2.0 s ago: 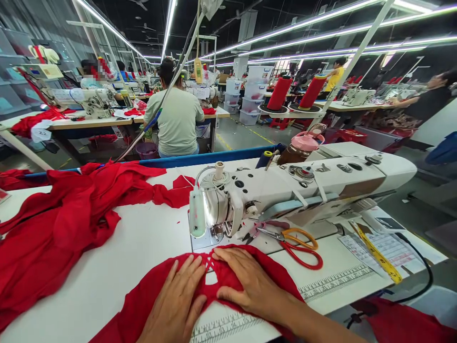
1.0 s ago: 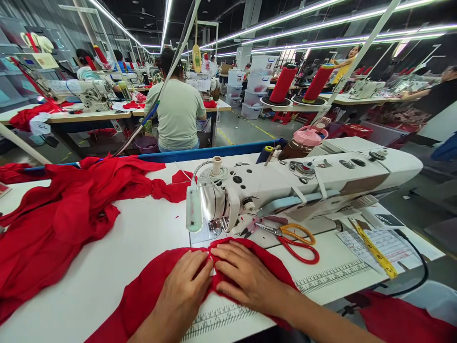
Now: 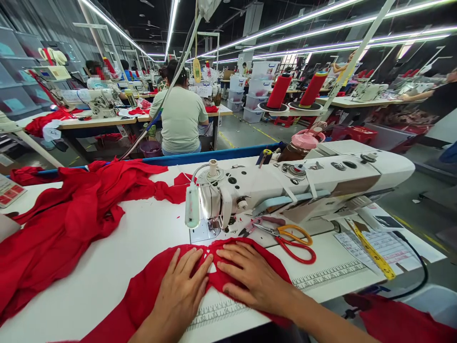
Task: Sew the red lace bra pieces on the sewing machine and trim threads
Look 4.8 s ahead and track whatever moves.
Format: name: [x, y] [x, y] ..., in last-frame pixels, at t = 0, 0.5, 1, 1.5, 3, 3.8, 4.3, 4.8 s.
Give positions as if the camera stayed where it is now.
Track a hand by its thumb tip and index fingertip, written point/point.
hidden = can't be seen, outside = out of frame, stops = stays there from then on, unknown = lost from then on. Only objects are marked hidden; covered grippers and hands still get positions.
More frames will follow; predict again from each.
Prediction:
left hand: [202, 273]/[213, 256] [201, 275]/[213, 258] [200, 255]/[200, 248] [187, 259]/[195, 247] [192, 311]/[201, 253] [184, 321]/[202, 253] [191, 324]/[202, 252] [189, 322]/[202, 252]
right hand: [225, 286]/[216, 267] [230, 282]/[217, 269] [214, 262]/[209, 261] [214, 263]/[209, 259] [230, 306]/[208, 250] [234, 311]/[207, 251] [237, 313]/[209, 250] [233, 308]/[209, 248]

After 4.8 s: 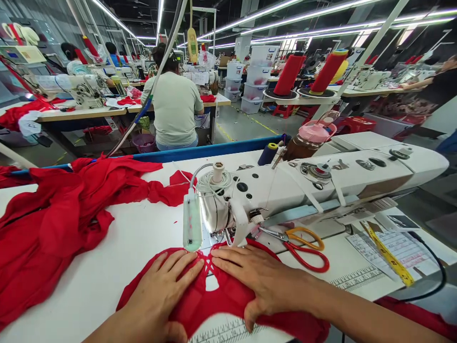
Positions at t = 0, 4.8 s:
right hand: [244, 339]/[211, 261] outside/[202, 337]

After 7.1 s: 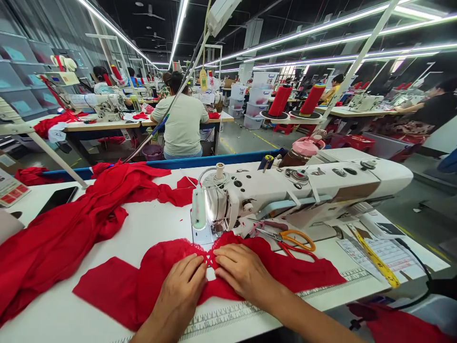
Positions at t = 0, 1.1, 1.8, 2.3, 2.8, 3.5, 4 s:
left hand: [202, 274]/[207, 264] [196, 287]/[202, 252] [194, 295]/[200, 250] [193, 294]/[200, 250] [195, 295]/[206, 266] [205, 280]/[211, 260] [198, 288]/[202, 255]
right hand: [217, 266]/[212, 260] [223, 292]/[208, 255] [228, 298]/[208, 254] [228, 300]/[208, 253] [229, 300]/[208, 254] [228, 300]/[208, 255] [230, 305]/[208, 254]

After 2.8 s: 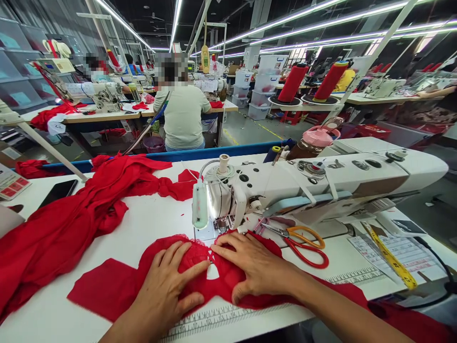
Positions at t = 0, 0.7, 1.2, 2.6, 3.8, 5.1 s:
left hand: [197, 290]/[208, 262] [207, 278]/[213, 257] [200, 284]/[204, 251] [202, 289]/[204, 251] [202, 288]/[211, 261] [199, 283]/[215, 256]
right hand: [232, 298]/[210, 251] [231, 298]/[211, 252] [234, 303]/[211, 250] [237, 310]/[211, 250] stops

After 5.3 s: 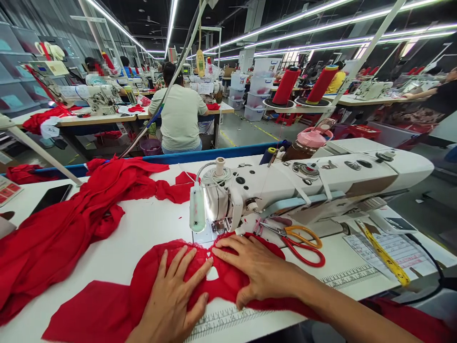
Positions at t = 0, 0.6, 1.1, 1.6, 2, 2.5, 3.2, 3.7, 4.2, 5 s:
left hand: [197, 286]/[213, 259] [200, 272]/[200, 245] [198, 274]/[198, 245] [199, 279]/[197, 246] [201, 272]/[197, 245] [200, 272]/[202, 269] [200, 274]/[204, 269] [195, 276]/[213, 265] [198, 274]/[204, 252] [198, 276]/[201, 248]
right hand: [237, 308]/[212, 253] [227, 296]/[210, 250] [234, 300]/[211, 250] [231, 298]/[209, 256] [219, 261]/[209, 261] [216, 264]/[209, 243] [212, 278]/[208, 247] [220, 271]/[214, 250] [217, 280]/[210, 253] [220, 286]/[215, 254]

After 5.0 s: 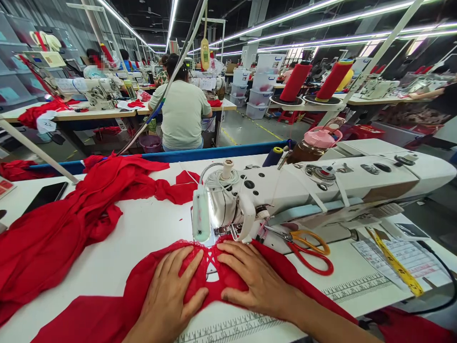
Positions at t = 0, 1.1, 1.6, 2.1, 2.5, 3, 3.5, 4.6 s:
red lace bra piece: [211, 261] [210, 263] [209, 265] [214, 284] [197, 296] [192, 300] [204, 306] [190, 309]
left hand: [199, 283]/[202, 253] [197, 281]/[201, 252] [197, 282]/[201, 254] [209, 278]/[218, 282] [204, 301]/[197, 290] [202, 306]/[197, 289] [196, 302]/[205, 305] [200, 297]/[201, 308]
right hand: [223, 295]/[218, 260] [225, 292]/[226, 276] [225, 283]/[224, 272] [228, 293]/[225, 297] [230, 299]/[221, 291] [217, 301]/[208, 301] [217, 304]/[212, 309] unknown

